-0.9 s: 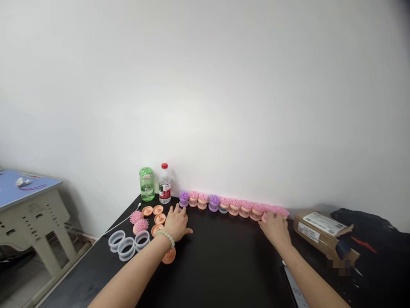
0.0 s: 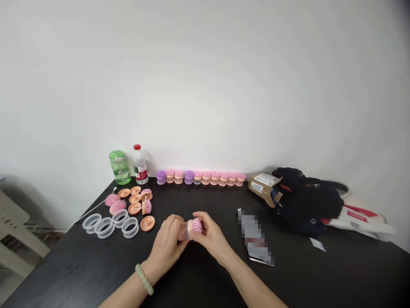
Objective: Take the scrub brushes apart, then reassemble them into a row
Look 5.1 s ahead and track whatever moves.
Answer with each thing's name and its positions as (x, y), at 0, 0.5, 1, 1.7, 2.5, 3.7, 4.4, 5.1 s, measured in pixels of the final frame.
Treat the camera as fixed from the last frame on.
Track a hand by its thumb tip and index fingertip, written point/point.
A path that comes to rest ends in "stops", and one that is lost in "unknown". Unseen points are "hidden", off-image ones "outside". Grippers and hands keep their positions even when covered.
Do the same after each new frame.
pink brush head: (195, 226) (194, 234) (195, 236) (197, 247) hidden (199, 235) (205, 227) (187, 236)
peach brush cap: (185, 231) (178, 239) hidden hidden (193, 235) (213, 234) hidden hidden
clear plastic brush body: (186, 230) (183, 236) (185, 238) (187, 237) (185, 232) (180, 235) (178, 237) (175, 235)
left hand: (187, 236)/(187, 233) (181, 240)/(184, 237) (181, 242)/(185, 237) (184, 241)/(184, 238) (187, 239)/(185, 222) (180, 244)/(188, 224) (177, 246)/(184, 225) (171, 246)/(183, 225)
right hand: (191, 236)/(191, 218) (187, 251)/(189, 221) (187, 252)/(188, 222) (187, 256)/(187, 233) (185, 254)/(190, 221) (216, 243)/(214, 232) (209, 234)/(201, 222) (200, 241)/(196, 221)

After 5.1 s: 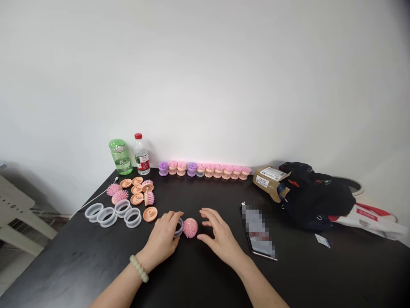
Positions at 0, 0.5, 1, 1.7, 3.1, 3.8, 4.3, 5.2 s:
pink brush head: (190, 228) (190, 227) (165, 199) (153, 196) stops
peach brush cap: hidden (209, 230) (172, 199) (162, 193) stops
clear plastic brush body: (177, 227) hidden hidden (149, 209) stops
pink brush head: (228, 169) (228, 169) (228, 169) hidden (193, 225) (193, 228) (195, 229) (196, 229)
clear plastic brush body: (227, 174) (227, 174) (227, 174) hidden (185, 227) (183, 230) (185, 231) (186, 230)
left hand: (174, 236)/(186, 216) (184, 231)/(194, 220) (158, 207)/(167, 195) (170, 217)/(179, 202) (183, 228)/(187, 225) (186, 231)/(186, 223) (186, 232)/(187, 223) (188, 235)/(188, 222)
right hand: (203, 233)/(199, 213) (209, 237)/(202, 223) (176, 207)/(170, 196) (213, 170)/(212, 162) (189, 233)/(187, 220) (193, 241)/(190, 212) (192, 237)/(189, 219) (196, 239)/(190, 222)

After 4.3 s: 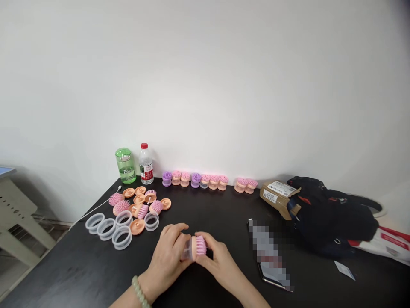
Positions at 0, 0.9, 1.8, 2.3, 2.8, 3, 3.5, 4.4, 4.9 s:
pink brush head: (199, 246) (201, 247) (221, 227) (219, 231) (216, 235) (216, 235) (216, 235) (178, 233) hidden
peach brush cap: hidden hidden (185, 239) (191, 239) (198, 248) (209, 241) (230, 238) (193, 238) (173, 213)
clear plastic brush body: (188, 248) (190, 247) (185, 241) (183, 239) (190, 245) (184, 237) (183, 240) hidden hidden
left hand: (189, 249)/(190, 239) (191, 252)/(192, 238) (185, 247)/(189, 234) (195, 248)/(186, 231) (198, 256)/(191, 242) (186, 229)/(186, 239) (179, 251)/(192, 225) (173, 242)/(180, 234) (163, 229)/(169, 212)
right hand: (196, 256)/(193, 235) (200, 258)/(194, 238) (217, 227)/(216, 221) (202, 247)/(200, 223) (197, 256)/(192, 237) (212, 244)/(205, 235) (230, 244)/(227, 234) (197, 243)/(191, 230) (182, 224)/(174, 210)

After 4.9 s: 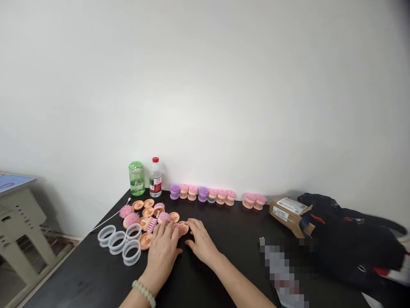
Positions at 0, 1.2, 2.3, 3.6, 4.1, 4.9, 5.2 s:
pink brush head: (250, 198) (221, 233) (210, 261) (223, 250) (223, 250) (222, 253) (208, 242)
peach brush cap: (247, 204) (209, 239) hidden (214, 267) (204, 278) (191, 249) (186, 244)
clear plastic brush body: (249, 202) (213, 237) (200, 264) (205, 261) (192, 269) hidden hidden
left hand: (172, 245)/(179, 227) (199, 265)/(204, 242) (202, 270)/(201, 262) (211, 264)/(204, 264) (187, 274)/(196, 257) (180, 260)/(195, 246) (183, 252)/(191, 251)
right hand: (191, 241)/(183, 224) (219, 239)/(218, 222) (209, 281)/(205, 246) (209, 276)/(209, 258) (205, 288)/(202, 274) (221, 261)/(217, 240) (206, 248)/(204, 232)

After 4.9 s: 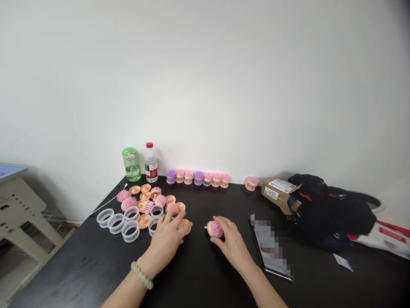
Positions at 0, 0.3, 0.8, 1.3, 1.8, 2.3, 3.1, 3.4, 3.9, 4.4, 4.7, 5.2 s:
pink brush head: (215, 229) (202, 220) (180, 209) stops
peach brush cap: (186, 227) (181, 223) (172, 217) (169, 219) (167, 220) stops
pink brush head: (252, 181) (252, 181) (252, 181) (252, 181) (251, 177) (221, 202) (211, 236) stops
peach brush cap: (250, 188) (250, 188) (250, 188) (250, 188) (234, 199) (215, 212) (195, 243) stops
clear plastic brush body: (251, 186) (251, 186) (251, 186) (251, 186) (235, 196) (217, 208) (200, 240) stops
left hand: (176, 237)/(190, 224) (179, 230)/(186, 228) (168, 226)/(178, 219) (170, 231)/(177, 221) (178, 235)/(186, 219) (190, 235)/(192, 216) (196, 246)/(195, 235) (196, 246)/(194, 236) (195, 245)/(192, 236) (195, 245)/(194, 237) (197, 247)/(195, 238) (198, 249)/(195, 238)
right hand: (214, 236)/(211, 218) (201, 226)/(199, 212) (179, 214)/(177, 202) (208, 203)/(208, 190) (245, 181)/(248, 177) (215, 208)/(218, 199) (194, 247)/(199, 235) (198, 257)/(197, 227) (197, 258)/(200, 222) (195, 259)/(198, 225) stops

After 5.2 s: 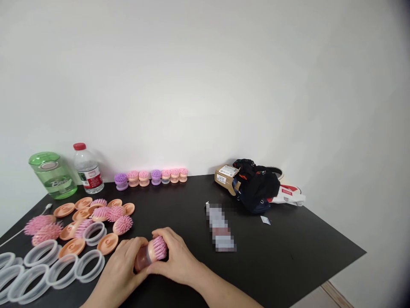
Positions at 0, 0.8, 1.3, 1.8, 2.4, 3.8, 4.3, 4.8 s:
pink brush head: (158, 248) (157, 252) (163, 251) (168, 234) hidden hidden (161, 241) (138, 233)
peach brush cap: (140, 262) (139, 278) (119, 295) (136, 286) (150, 254) (152, 258) (152, 261) (137, 247)
clear plastic brush body: (145, 257) (144, 266) (131, 275) (127, 274) (139, 256) (129, 270) (129, 269) (121, 257)
left hand: (151, 261)/(147, 250) (151, 265)/(148, 257) (126, 267)/(148, 253) (117, 287)/(140, 245) (146, 269)/(142, 246) (123, 288)/(146, 253) (139, 289)/(143, 249) (128, 268)/(136, 241)
right hand: (146, 276)/(150, 237) (142, 284)/(149, 241) (148, 288)/(154, 244) (160, 246)/(164, 229) (148, 275)/(151, 243) (157, 265)/(149, 255) (163, 265)/(157, 227) (146, 252)/(139, 218)

